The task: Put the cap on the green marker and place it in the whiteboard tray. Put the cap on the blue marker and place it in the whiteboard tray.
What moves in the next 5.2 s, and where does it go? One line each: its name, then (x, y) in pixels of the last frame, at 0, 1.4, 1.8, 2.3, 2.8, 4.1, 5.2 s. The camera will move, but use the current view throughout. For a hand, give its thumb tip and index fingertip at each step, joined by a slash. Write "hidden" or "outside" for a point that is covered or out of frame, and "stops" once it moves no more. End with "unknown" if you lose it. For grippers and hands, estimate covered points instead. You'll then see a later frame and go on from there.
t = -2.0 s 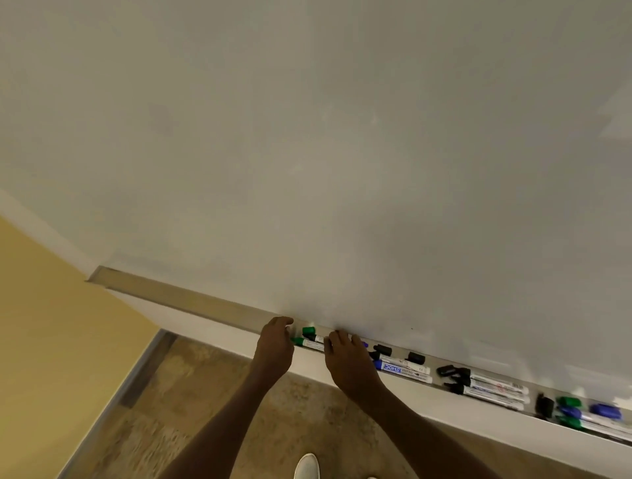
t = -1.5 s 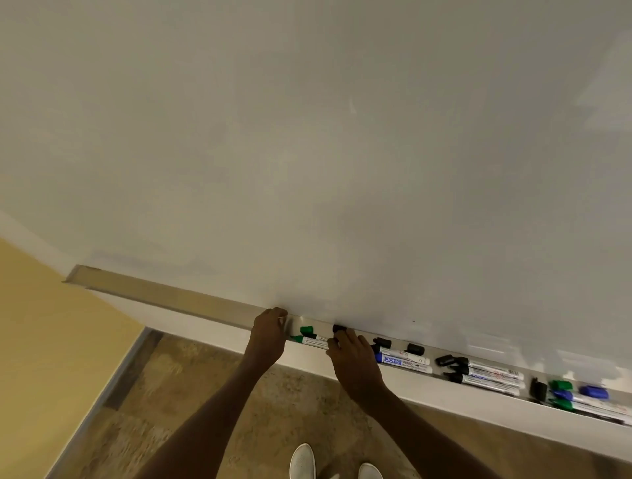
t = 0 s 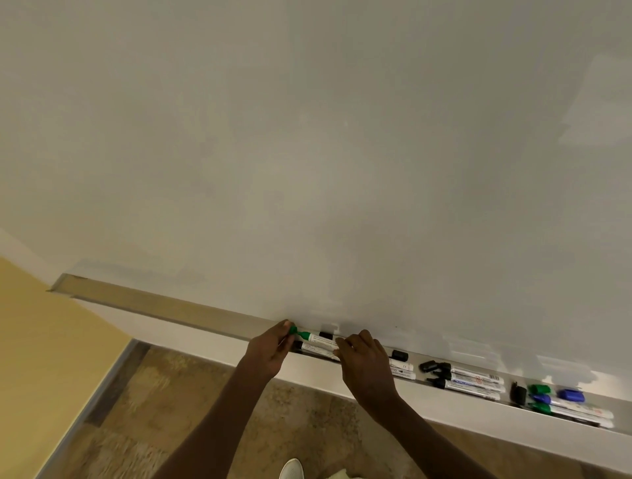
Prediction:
green marker: (320, 341) (315, 341) (294, 354) (286, 345) (303, 349) (310, 361) (310, 361)
green marker cap: (293, 330) (300, 330) (273, 343) (268, 336) hidden hidden hidden
black marker: (318, 350) (318, 350) (308, 351) (311, 344) (333, 338) (350, 344) (313, 337)
black marker cap: (326, 335) (326, 335) (326, 335) (326, 335) (326, 335) (314, 332) (291, 321)
left hand: (290, 328)/(291, 326) (293, 325)/(297, 321) (269, 336)/(270, 333) (263, 329)/(264, 327) (285, 330)/(283, 325) (313, 329)/(318, 331) (286, 312)/(290, 313)
right hand: (341, 363)/(340, 348) (321, 337)/(320, 341) (323, 351)/(320, 350) (326, 350)/(322, 342) (344, 350)/(343, 346) (354, 349)/(350, 341) (328, 337)/(325, 336)

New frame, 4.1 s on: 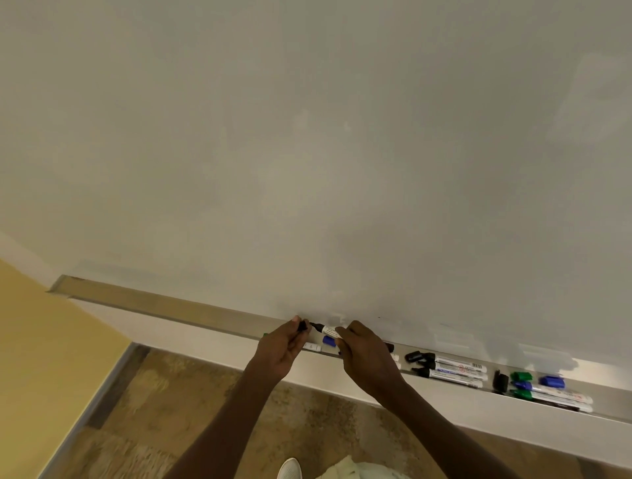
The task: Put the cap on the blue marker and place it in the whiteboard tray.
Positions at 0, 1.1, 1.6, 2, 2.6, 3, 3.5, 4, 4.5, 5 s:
black marker: (331, 331) (300, 324) (285, 326) (281, 333) stops
black marker cap: (302, 325) (279, 315) (268, 324) (261, 327) stops
blue marker: (364, 360) (364, 360) (364, 360) (364, 360) (364, 360) (364, 360) (356, 360) (354, 361) (353, 353) (343, 350)
blue marker cap: (329, 341) (329, 341) (329, 341) (329, 341) (333, 343) (335, 342) (321, 336) (314, 338) (322, 342) (329, 334)
left hand: (300, 321)/(305, 323) (274, 306)/(278, 306) (259, 329)/(261, 324) (281, 336)/(284, 332) (325, 343)/(333, 333) (331, 342)/(335, 336) (319, 341)/(321, 334) (315, 344)/(314, 335) (319, 347)/(324, 340) (319, 333)/(323, 324)
right hand: (338, 339)/(335, 331) (314, 328)/(311, 327) (308, 328)/(303, 333) (345, 340)/(343, 347) (376, 366)/(372, 358) (380, 361)/(377, 357) (370, 385)/(364, 368) (366, 380)/(362, 366) (371, 367)/(359, 349) (349, 366)/(346, 347)

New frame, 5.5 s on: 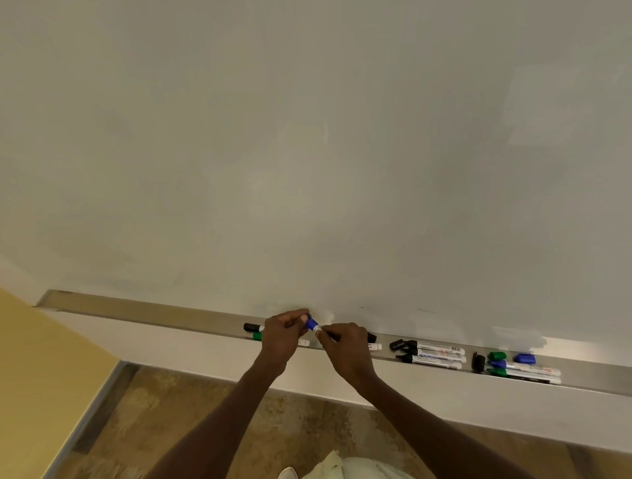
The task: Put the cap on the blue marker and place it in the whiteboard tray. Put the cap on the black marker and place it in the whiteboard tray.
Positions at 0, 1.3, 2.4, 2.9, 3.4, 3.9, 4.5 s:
blue marker: (319, 331) (297, 325) stops
blue marker cap: (311, 323) (272, 323) stops
black marker: (373, 347) (373, 347) (373, 339) (374, 336) (365, 340) (357, 345) (337, 341)
black marker cap: (339, 333) (339, 333) (341, 337) (341, 331) (330, 331) (338, 334) (325, 333)
left hand: (303, 321)/(307, 313) (298, 330)/(301, 327) (336, 334)/(341, 331) (344, 334)/(343, 329) (330, 324)/(332, 327) (331, 325)/(335, 332) (320, 324)/(323, 330)
right hand: (317, 329)/(315, 333) (344, 333)/(335, 335) (387, 347)/(387, 345) (386, 345)/(386, 343) (372, 349)/(373, 342) (361, 351)/(357, 343) (341, 336)/(345, 357)

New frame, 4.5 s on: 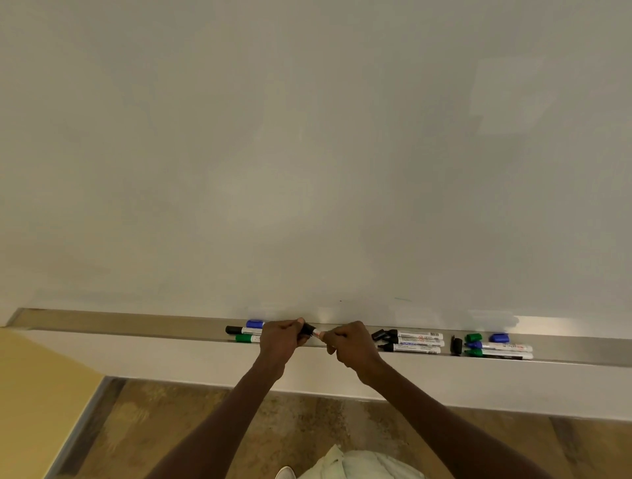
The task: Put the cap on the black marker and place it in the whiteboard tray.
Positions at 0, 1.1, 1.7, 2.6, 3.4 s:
black marker: (319, 336) (331, 345) (365, 335) stops
black marker cap: (307, 329) (312, 341) (304, 341) stops
black marker: (418, 341) (418, 341) (418, 341) (408, 338) (388, 336)
left hand: (301, 321)/(305, 326) (310, 340)/(314, 340) (346, 326)/(355, 319) (340, 336)/(351, 326) (346, 331)/(353, 329)
right hand: (322, 331)/(326, 351) (366, 345)/(362, 339) (414, 357)/(411, 341) (415, 366)/(408, 347) (395, 353)/(391, 334)

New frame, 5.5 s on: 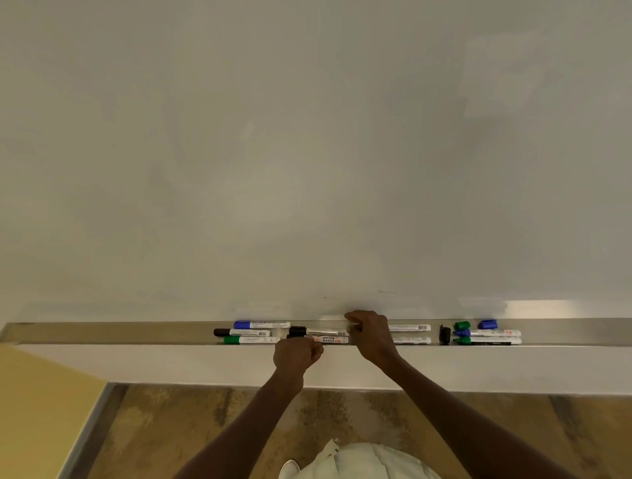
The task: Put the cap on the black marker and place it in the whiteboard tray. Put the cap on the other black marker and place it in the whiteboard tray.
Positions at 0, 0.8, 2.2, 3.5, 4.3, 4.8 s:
black marker: (405, 328) (398, 333) (382, 328) (387, 325) (382, 333) (382, 333)
black marker cap: hidden (371, 332) (355, 326) (364, 326) (356, 331) (356, 331)
left hand: (312, 348)/(313, 345) (361, 334)/(371, 331) (354, 332)/(361, 324) (359, 341)/(360, 339) (341, 349)/(343, 344) (348, 337)/(351, 333)
right hand: (354, 329)/(345, 322) (407, 342)/(398, 329) (404, 336)/(391, 322) (405, 326)/(399, 321) (407, 347)/(398, 328) (414, 344)/(412, 339)

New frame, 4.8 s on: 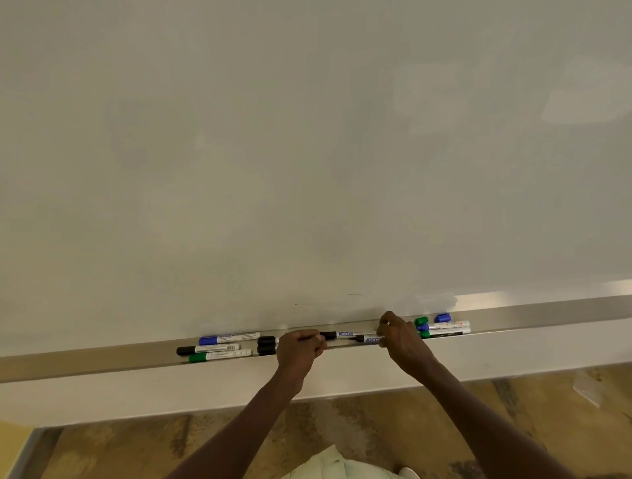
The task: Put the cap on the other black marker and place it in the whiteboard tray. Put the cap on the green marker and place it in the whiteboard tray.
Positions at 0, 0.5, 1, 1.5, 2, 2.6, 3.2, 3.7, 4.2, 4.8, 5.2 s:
black marker: (371, 340) (426, 318) (461, 320) (457, 316) (437, 314) (414, 316) (389, 324) (388, 322) (372, 326) stops
black marker cap: (409, 330) (409, 330) (410, 329) (404, 324) (393, 321) (390, 311) (370, 322) (360, 319) (342, 327) stops
left hand: (320, 341)/(322, 336) (387, 331)/(386, 327) (411, 326)/(410, 326) (413, 325)/(405, 322) (400, 328)/(402, 319) (389, 310)/(387, 305) (370, 315)/(374, 316) (346, 322)/(351, 330) (365, 340)/(366, 338) (407, 320)/(409, 316) (418, 315)/(424, 314)
right hand: (381, 342)/(379, 337) (435, 321)/(431, 322) (465, 325)/(464, 324) (462, 317)/(458, 317) (449, 315)/(437, 310) (421, 319)/(416, 315) (392, 322)/(397, 339) (403, 327)/(402, 321) (402, 319)/(393, 317) (454, 339)/(446, 324) (459, 335)/(454, 325)

